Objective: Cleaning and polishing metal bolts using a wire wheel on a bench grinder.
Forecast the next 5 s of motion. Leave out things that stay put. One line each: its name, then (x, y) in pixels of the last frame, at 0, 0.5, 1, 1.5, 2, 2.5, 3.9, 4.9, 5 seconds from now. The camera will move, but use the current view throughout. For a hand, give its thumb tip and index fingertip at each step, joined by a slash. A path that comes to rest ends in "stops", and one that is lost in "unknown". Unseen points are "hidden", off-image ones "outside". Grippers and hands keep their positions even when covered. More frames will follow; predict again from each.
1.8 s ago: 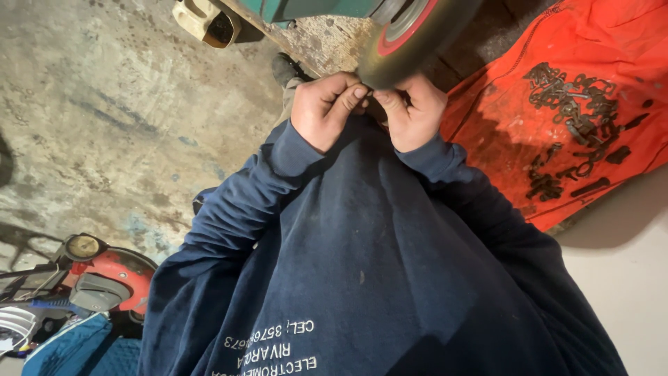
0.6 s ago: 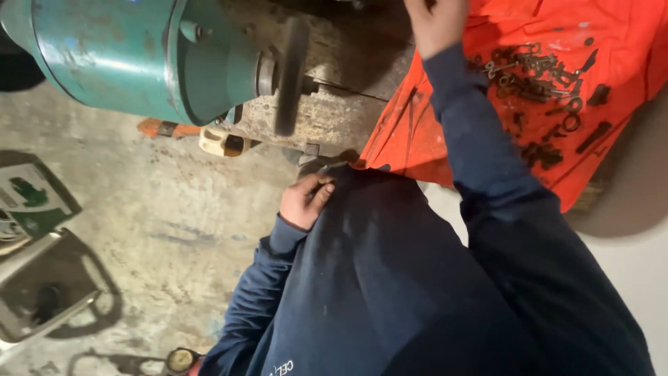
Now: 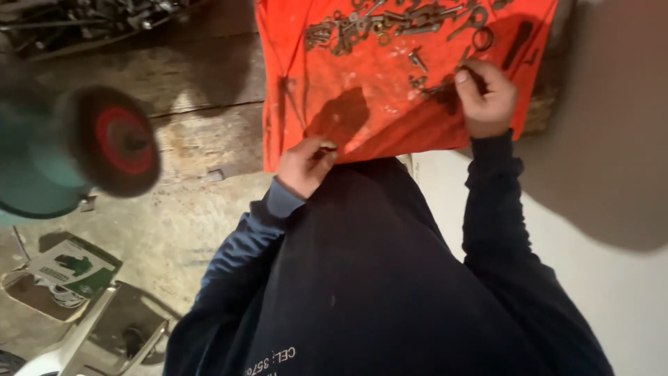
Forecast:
slim silver bolt: hidden hidden (431, 12) (349, 147) (248, 218) (230, 218) hidden hidden hidden
left hand: (333, 156)/(332, 146) (375, 157)/(371, 147) (357, 160)/(353, 150) (334, 166)/(326, 156) (237, 233)/(226, 226) (221, 226)/(215, 222) (267, 213)/(269, 207) (329, 193)/(329, 202) (329, 193)/(328, 201)
right hand: (462, 73)/(465, 64) (426, 6)/outside (439, 12)/(442, 4) (357, 148)/(355, 135) (259, 200)/(253, 193) (236, 215)/(230, 205) unknown

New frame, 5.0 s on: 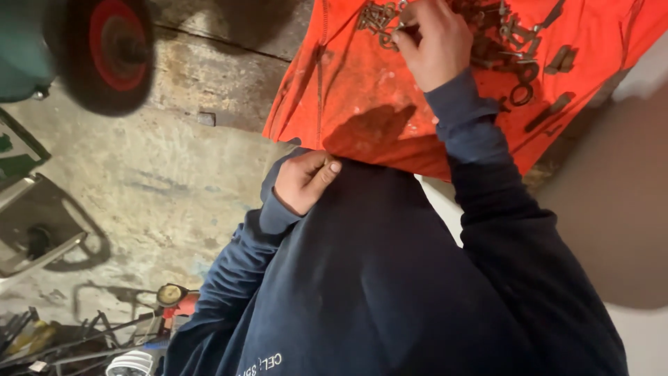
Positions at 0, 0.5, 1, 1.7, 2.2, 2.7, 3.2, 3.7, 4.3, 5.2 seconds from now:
short silver bolt: (404, 26) (333, 141) (268, 151) (255, 134) (248, 126) stops
left hand: (338, 165)/(331, 173) (313, 158)/(314, 141) (247, 166)/(241, 155) (239, 148)/(238, 141) (235, 137)/(237, 134) (244, 132)/(252, 139) (236, 138)/(245, 137) (237, 131)/(242, 133) stops
right hand: (398, 34)/(405, 16) (338, 140)/(350, 127) (296, 136)/(293, 135) (276, 122)/(277, 129) (272, 118)/(278, 127) (279, 110)/(283, 116) (274, 115)/(274, 119) (270, 110)/(272, 118) (276, 107)/(274, 113) (270, 108)/(267, 116)

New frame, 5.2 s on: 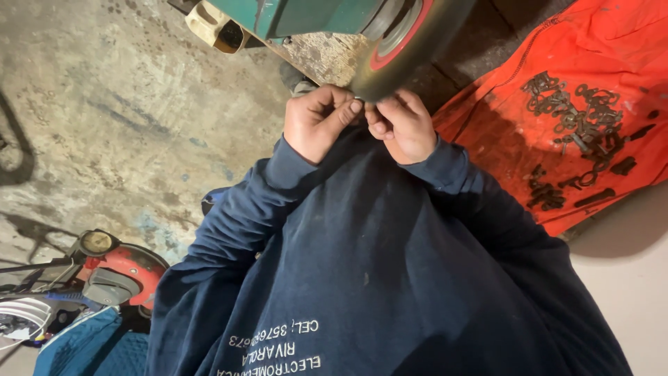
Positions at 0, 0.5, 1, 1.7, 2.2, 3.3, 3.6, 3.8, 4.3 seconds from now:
left hand: (357, 104)/(354, 109) (357, 102)/(356, 108) (357, 101)/(356, 104) (358, 100)/(353, 104) (359, 101)/(355, 106) (358, 100)/(354, 108) (360, 104)/(364, 100) (358, 101)/(363, 98) (352, 93)/(352, 100)
right hand: (383, 95)/(374, 101) (384, 93)/(376, 96) (384, 96)/(376, 97) (385, 98)/(379, 100) (388, 98)/(380, 101) (381, 99)/(376, 109) (377, 100)/(369, 113) (373, 99)/(366, 112) (366, 100)/(362, 110)

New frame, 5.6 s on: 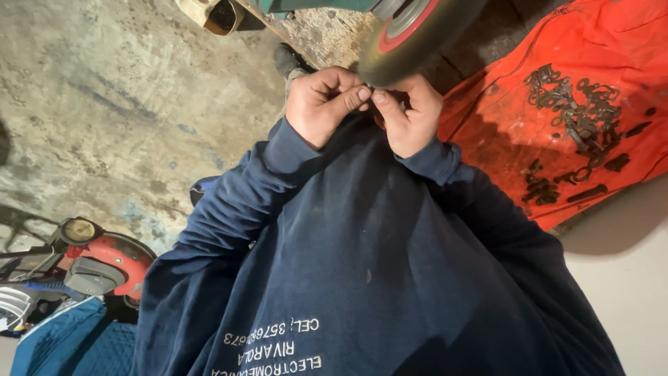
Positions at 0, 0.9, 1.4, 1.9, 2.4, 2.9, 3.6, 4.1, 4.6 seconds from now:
short silver bolt: (368, 88) hidden hidden (400, 62) (415, 57) (379, 61) (389, 62) (396, 63) (376, 155)
left hand: (364, 91)/(363, 91) (361, 80)/(360, 77) (388, 70)/(388, 61) (391, 70)/(392, 58) (401, 67)/(399, 59) (366, 69)/(363, 71) (370, 75)/(366, 80) (388, 71)/(381, 72) (351, 167)/(357, 161)
right hand: (378, 90)/(385, 85) (385, 80)/(387, 92) (407, 63)/(404, 81) (412, 59)/(403, 73) (429, 54)/(420, 73) (396, 53)/(395, 79) (389, 64)/(379, 85) (403, 65)/(392, 80) (364, 142)/(370, 133)

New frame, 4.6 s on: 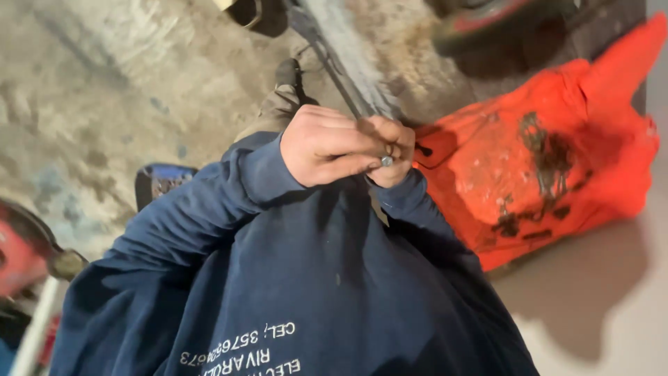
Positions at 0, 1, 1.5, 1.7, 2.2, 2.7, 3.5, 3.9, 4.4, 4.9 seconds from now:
short silver bolt: (387, 160) (326, 156) (300, 170) (316, 175) (292, 225) (259, 277) (345, 273) (385, 217) (439, 174) (539, 104)
left hand: (373, 160)/(383, 155) (315, 170)/(312, 156) (283, 177)/(297, 158) (304, 188)/(321, 170) (279, 242)/(288, 230) (245, 293)/(254, 285) (346, 276)/(359, 275) (395, 220)/(400, 217) (430, 174)/(434, 169) (434, 144)/(434, 136)
right hand: (372, 148)/(375, 144) (334, 156)/(317, 157) (308, 166)/(302, 154) (328, 171)/(326, 161) (302, 221)/(311, 209) (262, 274)/(274, 264) (329, 264)/(350, 262) (374, 213)/(383, 214) (436, 180)/(445, 177) (535, 108)/(541, 108)

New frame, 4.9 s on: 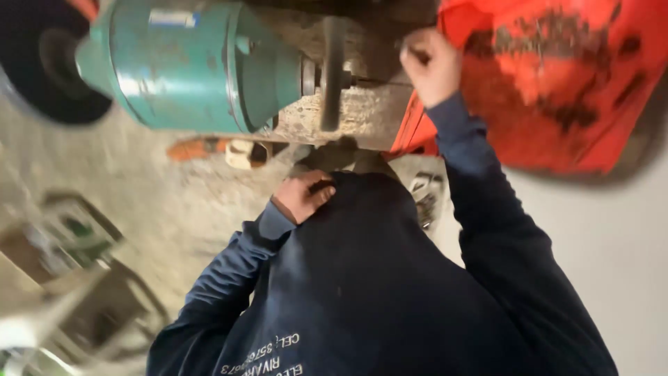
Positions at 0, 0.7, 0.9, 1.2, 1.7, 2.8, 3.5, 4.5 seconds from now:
thick hex-head bolt: hidden hidden hidden hidden (458, 122) (261, 223) (248, 233) (234, 217)
left hand: (335, 194)/(333, 183) (340, 211)/(336, 220) (334, 215)/(331, 212) (337, 231)/(337, 216) (348, 228)/(347, 211) (249, 237)/(251, 227) (238, 244)/(239, 235) (230, 224)/(238, 218)
right hand: (403, 52)/(407, 46) (449, 39)/(445, 30) (474, 85)/(474, 82) (480, 129)/(482, 122) (465, 131)/(466, 123) (275, 221)/(276, 214) (252, 236)/(255, 224) (230, 223)/(223, 214)

